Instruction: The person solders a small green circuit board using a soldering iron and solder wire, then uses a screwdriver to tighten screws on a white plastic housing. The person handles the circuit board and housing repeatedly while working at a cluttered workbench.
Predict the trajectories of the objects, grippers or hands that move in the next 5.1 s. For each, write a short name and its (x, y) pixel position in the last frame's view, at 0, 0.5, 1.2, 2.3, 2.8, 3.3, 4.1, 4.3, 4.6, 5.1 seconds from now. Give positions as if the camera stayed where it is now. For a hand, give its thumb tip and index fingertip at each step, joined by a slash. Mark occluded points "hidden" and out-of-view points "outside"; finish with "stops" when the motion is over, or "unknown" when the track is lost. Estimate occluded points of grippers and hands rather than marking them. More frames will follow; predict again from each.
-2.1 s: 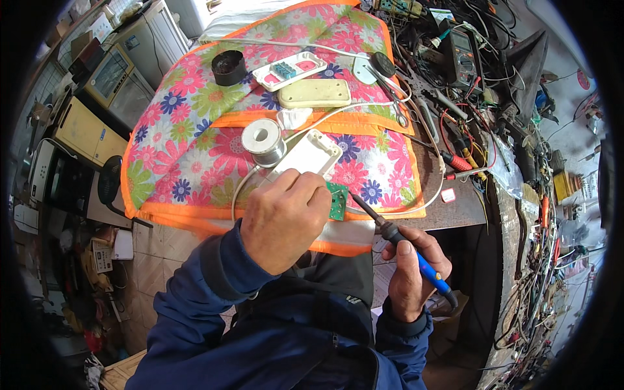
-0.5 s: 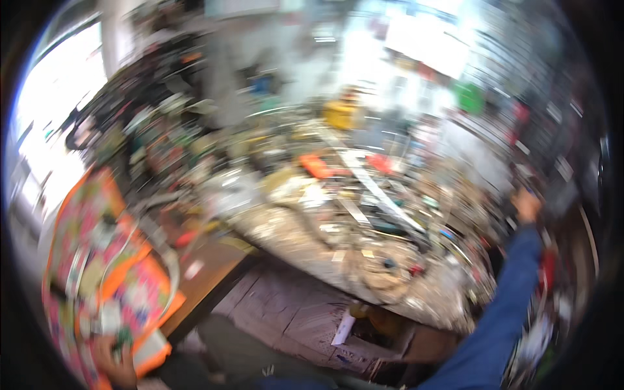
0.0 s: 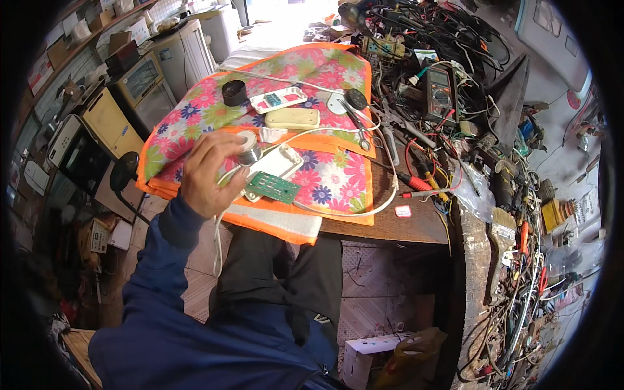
spool of solder wire: (248, 147) (262, 151) (261, 149) (249, 174) (301, 135) hidden hidden hidden hidden hidden
small green circuit board: (273, 188) (273, 188) (273, 188) (273, 188) (273, 188) (273, 188) (272, 173) (273, 170) (274, 161) (270, 160)
flat white cable: (382, 205) (382, 205) (382, 205) (382, 205) (382, 205) (382, 205) (328, 199) (323, 176) (311, 131) (305, 124)
left hand: (241, 168)/(238, 148) (253, 162)/(255, 129) (244, 150)/(235, 114) (239, 156)/(238, 156) (239, 162)/(239, 159) (252, 169)/(252, 159) (266, 185)/(271, 164) (261, 182)/(268, 164) (259, 175)/(269, 156) (258, 175)/(269, 162)

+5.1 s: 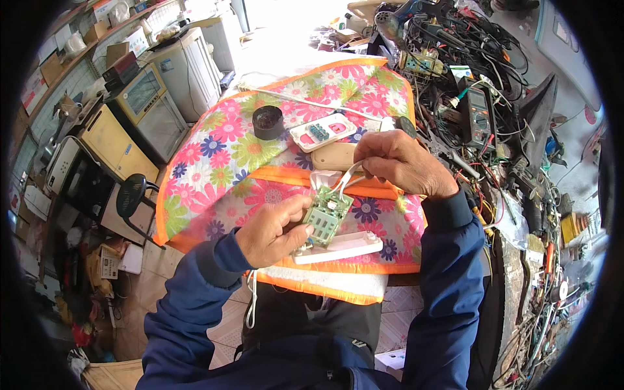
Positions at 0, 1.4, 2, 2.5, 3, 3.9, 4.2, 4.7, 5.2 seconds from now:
small green circuit board: (326, 215) (327, 219) (329, 220) (329, 220) (329, 223) (340, 240) (343, 250) (345, 247) (342, 243)
white plastic housing base: (338, 249) (338, 249) (338, 249) (338, 249) (338, 249) (340, 263) (329, 269) (328, 266) (333, 268)
flat white cable: (358, 165) (350, 148) (365, 147) (366, 144) (372, 151) (416, 214) (423, 223) (418, 211) (400, 175)
left hand: (310, 230)/(319, 211) (335, 188)/(335, 193) (333, 187)/(337, 191) (339, 189)/(344, 193) (341, 192)/(335, 196) (328, 257)/(362, 227) (323, 271)/(360, 231) (326, 267)/(360, 228) (338, 244)/(357, 225)
right hand: (368, 165)/(361, 167) (350, 155)/(340, 162) (354, 159)/(357, 162) (352, 159)/(355, 164) (355, 162)/(363, 169) (395, 227)/(393, 219) (405, 235)/(403, 224) (394, 224)/(397, 209) (372, 191)/(377, 189)

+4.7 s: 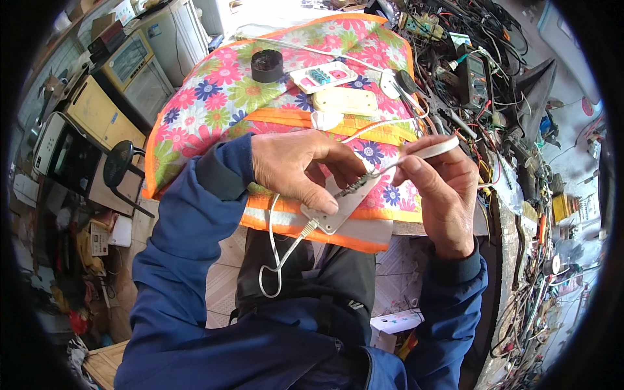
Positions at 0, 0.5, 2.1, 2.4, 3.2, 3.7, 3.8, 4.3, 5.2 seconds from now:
small green circuit board: (355, 185) (350, 183) (335, 182) (333, 183) (333, 177) (326, 180) stops
white plastic housing base: (339, 203) (343, 208) (334, 180) (334, 179) (330, 177) (319, 181) stops
flat white cable: (427, 152) (407, 118) (397, 152) (371, 170) (376, 172) (370, 175) stops
left hand: (332, 210)/(365, 172) (343, 187)/(361, 169) (315, 206)/(350, 166) (315, 205)/(348, 163) (321, 204)/(345, 147) (295, 215)/(320, 152) (297, 214)/(323, 151) (298, 213)/(321, 156) (300, 212)/(320, 159)
right hand: (406, 160)/(407, 148) (381, 128)/(384, 130) (390, 181)/(397, 168) (379, 179)/(373, 158) (369, 191)/(358, 155) (364, 203)/(356, 159) stops

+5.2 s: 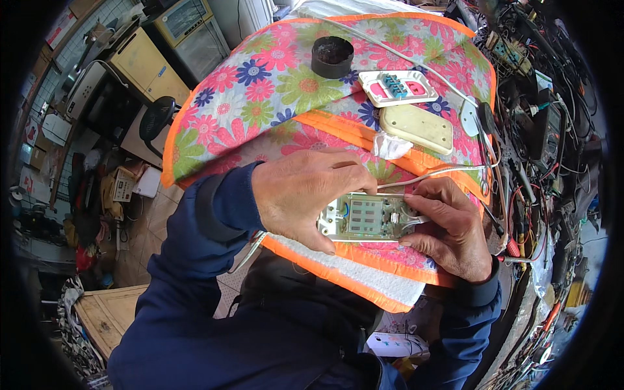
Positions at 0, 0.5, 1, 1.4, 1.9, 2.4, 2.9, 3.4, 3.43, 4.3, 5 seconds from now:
flat white cable: (417, 220) (417, 221) (421, 218) (424, 217) (416, 225) (416, 221) (412, 243) (413, 243) (408, 240) (401, 235) (398, 236)
left hand: (332, 241)/(371, 192) (332, 242)/(374, 196) (335, 245)/(378, 222) (338, 243)/(379, 223) (343, 243)/(376, 222) (350, 238)/(398, 222) (350, 241)/(389, 233) stops
right hand: (402, 250)/(409, 199) (400, 251)/(408, 202) (403, 240)/(407, 201) (417, 232)/(420, 213) (417, 231)/(417, 218) (412, 223)/(417, 210) (407, 229)/(413, 203) (412, 221)/(417, 211) (413, 221)/(418, 213) (414, 222)/(414, 205) (415, 223)/(417, 207)

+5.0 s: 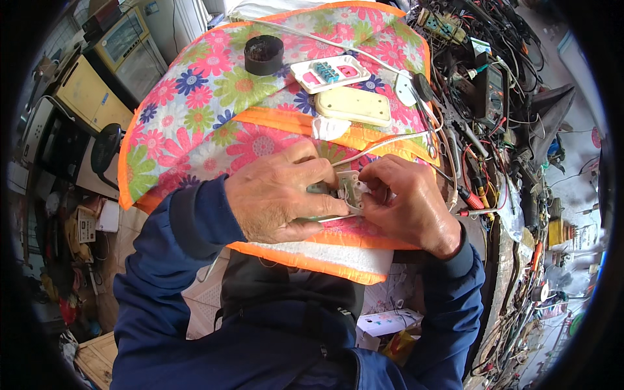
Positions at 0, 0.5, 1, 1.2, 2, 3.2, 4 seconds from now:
small green circuit board: (321, 189) (321, 189) (322, 190) (323, 190) (324, 195) (336, 193) (326, 191)
white plastic housing base: (327, 197) (326, 197) (328, 197) (328, 198) (332, 199) (343, 195) (333, 198)
flat white cable: (355, 211) (357, 211) (364, 214) (364, 214) (422, 219) stops
red-handled screwdriver: hidden hidden hidden hidden hidden (476, 198) (466, 182)
right hand: (369, 196)/(367, 180) (366, 201)/(358, 183) (364, 202)/(353, 186) (364, 201)/(352, 186) (444, 157)/(443, 148) (473, 206)/(476, 198) (487, 165)/(499, 133)

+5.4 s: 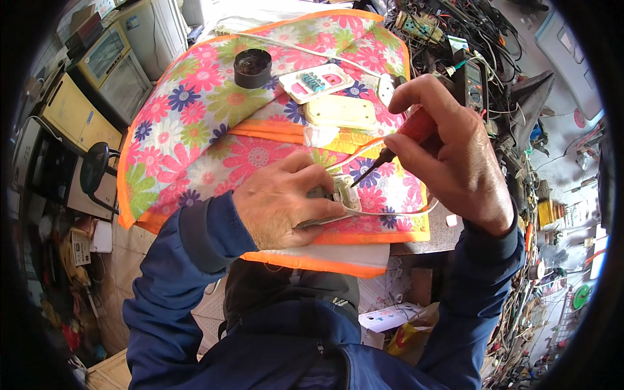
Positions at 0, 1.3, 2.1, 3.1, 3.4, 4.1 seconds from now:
red-handled screwdriver: (395, 146) (408, 173) (365, 190) (366, 196) (363, 196) (363, 191)
right hand: (393, 138)/(403, 110) (409, 178)/(400, 168) (359, 197)/(359, 187) (360, 201)/(355, 184) (352, 202)/(354, 188) (353, 195)/(360, 187)

